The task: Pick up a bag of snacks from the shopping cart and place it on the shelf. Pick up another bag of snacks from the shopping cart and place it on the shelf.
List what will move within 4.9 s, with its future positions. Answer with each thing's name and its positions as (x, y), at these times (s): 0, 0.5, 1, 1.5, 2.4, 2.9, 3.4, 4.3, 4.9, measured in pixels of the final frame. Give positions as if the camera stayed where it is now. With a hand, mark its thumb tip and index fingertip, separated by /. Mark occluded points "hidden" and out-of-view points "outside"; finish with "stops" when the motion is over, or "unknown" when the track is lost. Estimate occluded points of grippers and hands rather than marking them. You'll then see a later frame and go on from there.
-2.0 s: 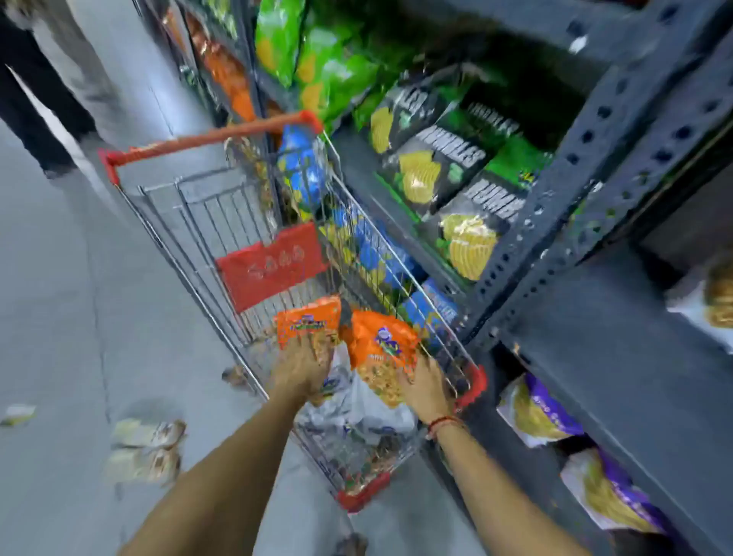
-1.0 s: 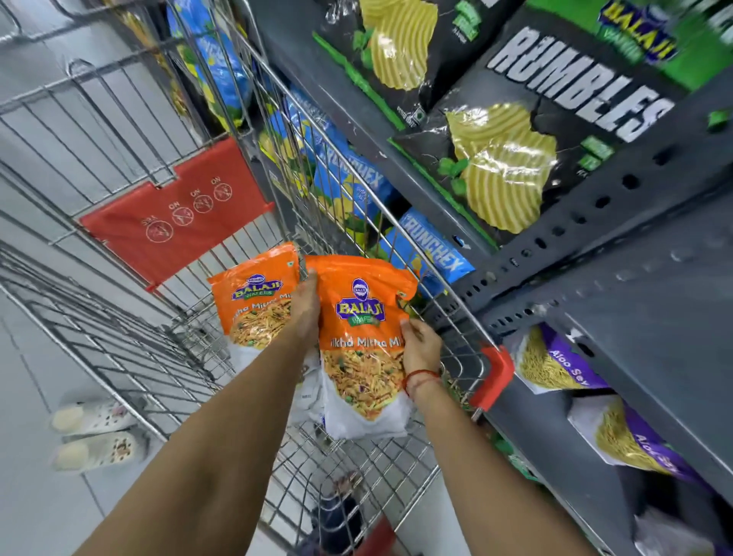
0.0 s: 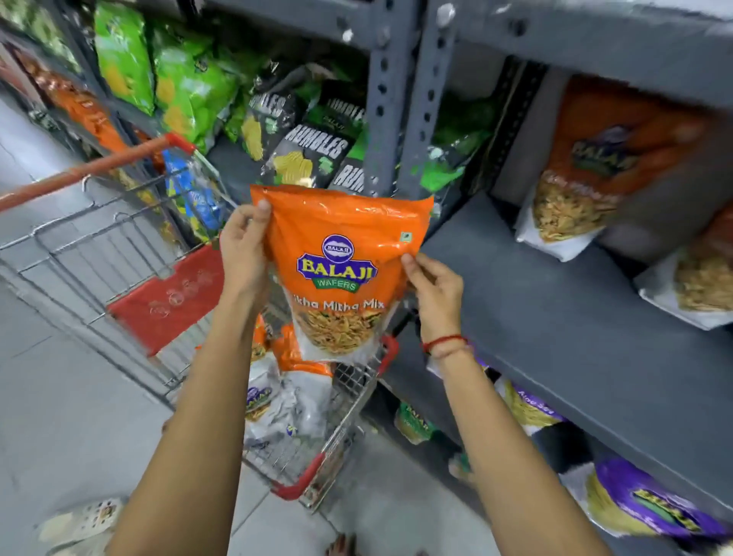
orange Balaji Tikha Mitha Mix bag: (338, 275) (536, 224) (563, 227) (618, 245) (546, 292) stops
orange Balaji Tikha Mitha Mix bag: (259, 361) (259, 361) (259, 361) (259, 361) (259, 361) (238, 350) (240, 354) (283, 373) (350, 301)
orange Balaji Tikha Mitha Mix bag: (305, 378) (305, 378) (305, 378) (305, 378) (305, 378) (291, 348) (295, 349) hidden hidden
left hand: (266, 198)/(272, 219) (479, 141)/(461, 163) (568, 140)/(568, 119) (614, 242)/(587, 211) (417, 324)/(423, 309) (251, 361)/(234, 379) (241, 363)/(240, 374) (249, 352)/(273, 361) (336, 294)/(341, 284)
right hand: (402, 259)/(398, 254) (715, 195)/(709, 193) (668, 214)/(670, 207) outside (542, 257)/(540, 250) (300, 367)/(301, 367) (249, 357)/(267, 377) (288, 375)/(295, 352) (385, 336)/(376, 329)

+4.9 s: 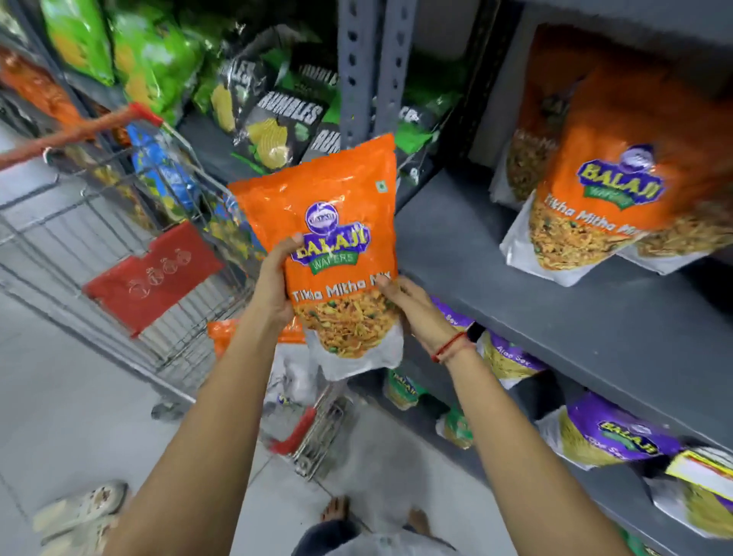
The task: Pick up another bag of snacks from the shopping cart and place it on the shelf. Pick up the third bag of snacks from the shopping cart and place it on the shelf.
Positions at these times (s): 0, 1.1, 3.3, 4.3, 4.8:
orange Balaji Tikha Mitha Mix bag: (332, 258) outside hidden hidden outside
orange Balaji Tikha Mitha Mix bag: hidden hidden (303, 326) (293, 265) (454, 217)
left hand: (317, 242)/(321, 238) outside (302, 367)/(291, 361) (223, 209)/(237, 217) (430, 124)/(446, 131)
right hand: (367, 282)/(359, 282) outside (269, 324)/(306, 334) (329, 259)/(320, 244) (541, 177)/(532, 174)

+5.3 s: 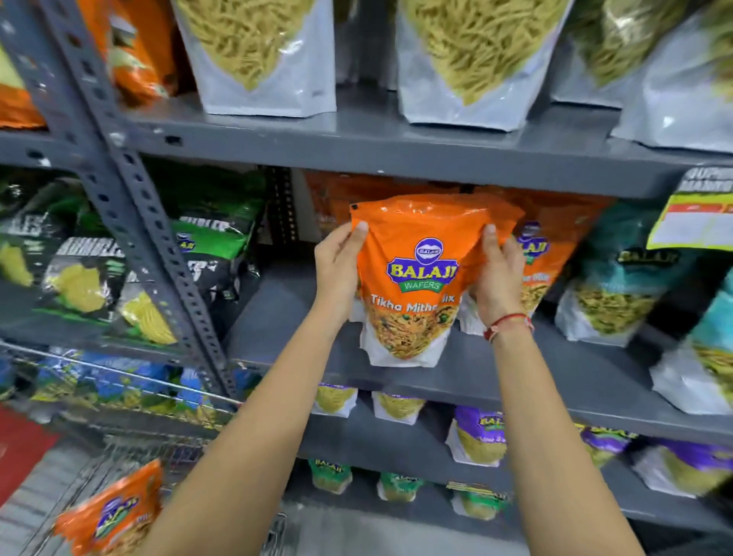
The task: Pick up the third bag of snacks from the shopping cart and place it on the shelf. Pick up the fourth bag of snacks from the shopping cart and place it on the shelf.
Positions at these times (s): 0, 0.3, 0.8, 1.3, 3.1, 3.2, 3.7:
orange Balaji Tikha Mitha Mix bag: (417, 279) (432, 290) stops
orange Balaji Tikha Mitha Mix bag: (114, 516) (114, 516) (114, 516) (114, 516) (113, 494) (112, 490) (117, 412)
left hand: (365, 225)/(376, 228) (385, 236)/(395, 242) (378, 255)/(386, 258) (139, 389)/(149, 389) (82, 500)/(86, 513) (74, 499)/(81, 505) (49, 420)/(52, 425)
right hand: (485, 225)/(473, 233) (504, 250)/(491, 258) (494, 273)/(516, 271) (202, 369)/(211, 355) (125, 496)/(150, 493) (134, 453)/(145, 451) (194, 358)/(185, 356)

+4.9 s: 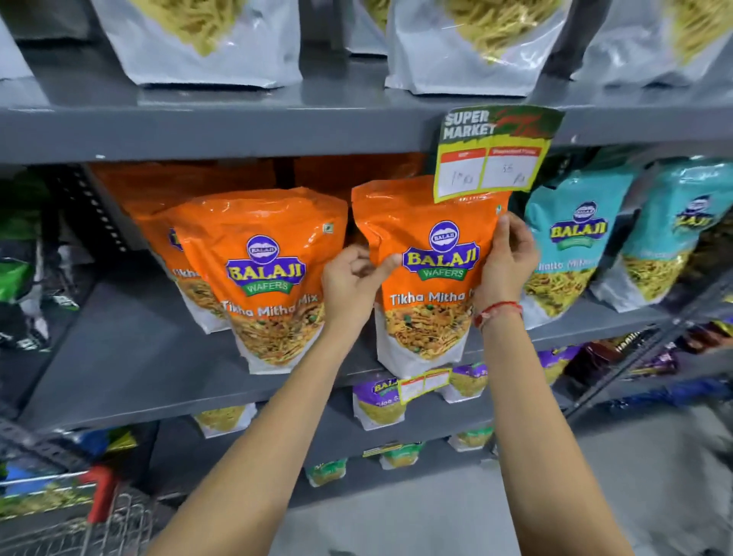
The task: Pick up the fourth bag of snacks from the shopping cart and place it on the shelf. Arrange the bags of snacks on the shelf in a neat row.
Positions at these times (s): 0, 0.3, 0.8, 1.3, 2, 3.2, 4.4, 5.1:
orange Balaji Tikha Mitha Mix bag: (178, 254) (178, 254) (178, 254) (178, 254) (205, 247) (188, 207) stops
orange Balaji Tikha Mitha Mix bag: (349, 172) (349, 172) (349, 172) (349, 172) (349, 172) (349, 172) (349, 172) (336, 236)
orange Balaji Tikha Mitha Mix bag: (266, 281) (266, 281) (266, 281) (266, 281) (266, 281) (266, 281) (108, 295) (108, 299)
orange Balaji Tikha Mitha Mix bag: (432, 273) (424, 266) (426, 258) stops
left hand: (397, 257)/(387, 259) (395, 254)/(387, 257) (342, 370)/(339, 346) (170, 327)/(169, 313) (178, 302)/(183, 301) (209, 349)/(208, 328) (109, 370)/(84, 348) (323, 279)/(319, 265)
right hand: (503, 217)/(494, 216) (491, 222)/(483, 218) (398, 303)/(393, 301) (169, 365)/(190, 329) (186, 346)/(223, 319) (244, 369)/(270, 353) (156, 375)/(193, 335) (316, 324)/(341, 300)

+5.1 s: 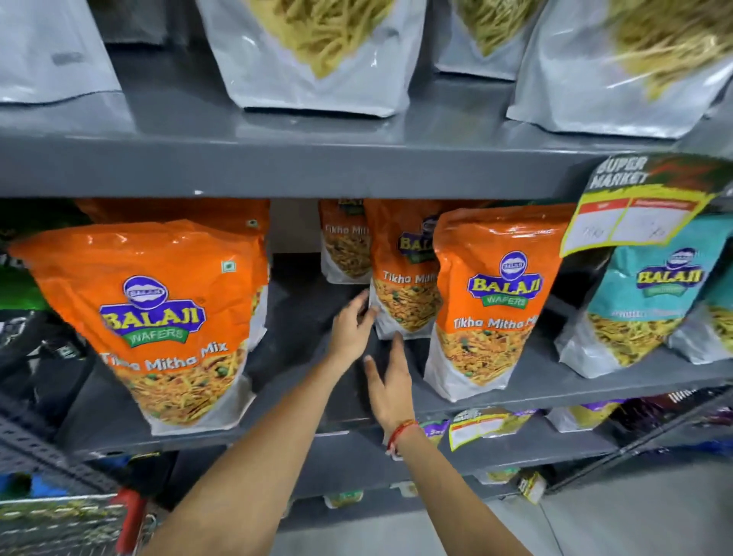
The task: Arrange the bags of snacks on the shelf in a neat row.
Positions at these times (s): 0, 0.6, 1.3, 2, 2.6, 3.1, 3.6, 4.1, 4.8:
orange Balaji Tikha Mitha Mix bag: (407, 269) (391, 273) (364, 265) (364, 265) (364, 265) hidden hidden hidden hidden
orange Balaji Tikha Mitha Mix bag: (496, 298) (496, 298) (496, 298) (462, 299) (370, 302) stops
teal Balaji Khatta Mitha bag: (647, 292) (647, 292) (647, 292) (647, 292) (647, 292) (647, 292) (629, 289) (563, 295) (547, 288)
left hand: (374, 306)/(369, 289) (338, 310)/(339, 310) (324, 339)/(323, 327) (431, 372)/(411, 347) (349, 392)/(336, 373) (580, 369)/(562, 339) (603, 350)/(555, 317) (539, 362)/(508, 333) (726, 392)/(704, 366)
right hand: (367, 356)/(392, 330) (376, 341)/(418, 320) (391, 352)/(407, 328) (467, 354)/(480, 333) (424, 368)/(452, 346) (665, 343)/(687, 346) (648, 335)/(630, 328) (584, 353)/(579, 342) outside

